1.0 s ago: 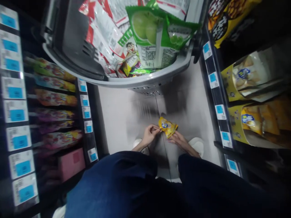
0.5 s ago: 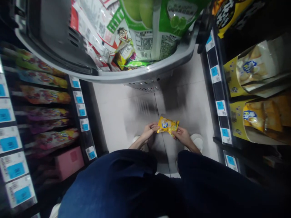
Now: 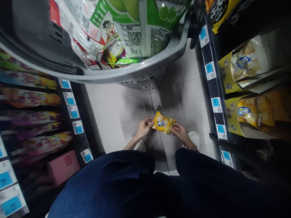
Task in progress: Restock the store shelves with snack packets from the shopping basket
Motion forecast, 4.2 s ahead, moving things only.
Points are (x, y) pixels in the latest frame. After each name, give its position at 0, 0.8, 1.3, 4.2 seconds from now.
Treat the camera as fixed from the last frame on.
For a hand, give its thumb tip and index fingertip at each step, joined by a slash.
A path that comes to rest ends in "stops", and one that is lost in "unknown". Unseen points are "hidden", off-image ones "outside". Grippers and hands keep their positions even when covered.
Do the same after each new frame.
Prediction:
yellow snack packet with blue logo: (164, 123) (164, 132) (260, 145) (249, 114)
left hand: (156, 123)/(155, 121) (163, 128)/(162, 129) (166, 129)/(166, 127) (151, 122)/(157, 122)
right hand: (170, 128)/(171, 126) (168, 138)/(169, 128) (235, 136)/(231, 127) (219, 124)/(216, 123)

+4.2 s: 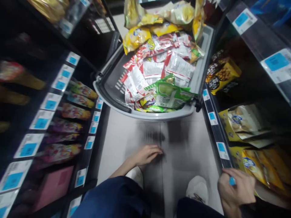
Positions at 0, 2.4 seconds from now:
green grape candy pouch: (169, 94) (155, 88)
left hand: (158, 153)/(163, 155) (91, 69)/(110, 72)
right hand: (226, 171)/(222, 170) (182, 173)/(182, 174)

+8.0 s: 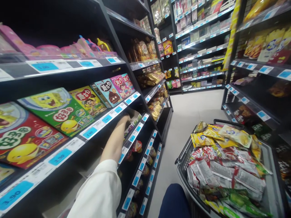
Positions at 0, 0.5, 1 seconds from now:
left hand: (136, 116)/(133, 117) (136, 113)/(133, 116) (185, 146)/(188, 146)

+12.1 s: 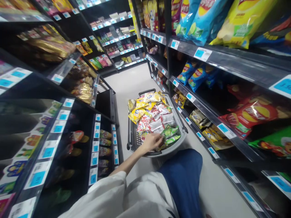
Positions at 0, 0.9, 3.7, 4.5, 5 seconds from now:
yellow snack packet with blue logo: (136, 115) (142, 117) hidden hidden hidden
yellow snack packet with blue logo: (141, 105) (141, 105) (141, 105) (164, 100) (180, 107)
left hand: (160, 137)/(159, 140) (142, 124)/(137, 114) (226, 206)/(237, 210) (170, 102)/(169, 97) (179, 111)/(181, 111)

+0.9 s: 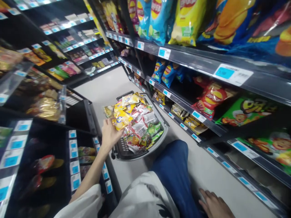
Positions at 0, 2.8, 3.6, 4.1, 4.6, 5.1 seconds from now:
yellow snack packet with blue logo: (120, 110) (120, 110) (142, 100) (158, 104) (200, 159) (200, 152)
left hand: (124, 127)/(116, 119) (206, 178)/(216, 179) (147, 100)/(146, 96) (156, 108)/(158, 107) (198, 148)/(198, 149) (197, 144)/(196, 143)
right hand: (202, 202)/(198, 193) (196, 137)/(200, 132) unknown

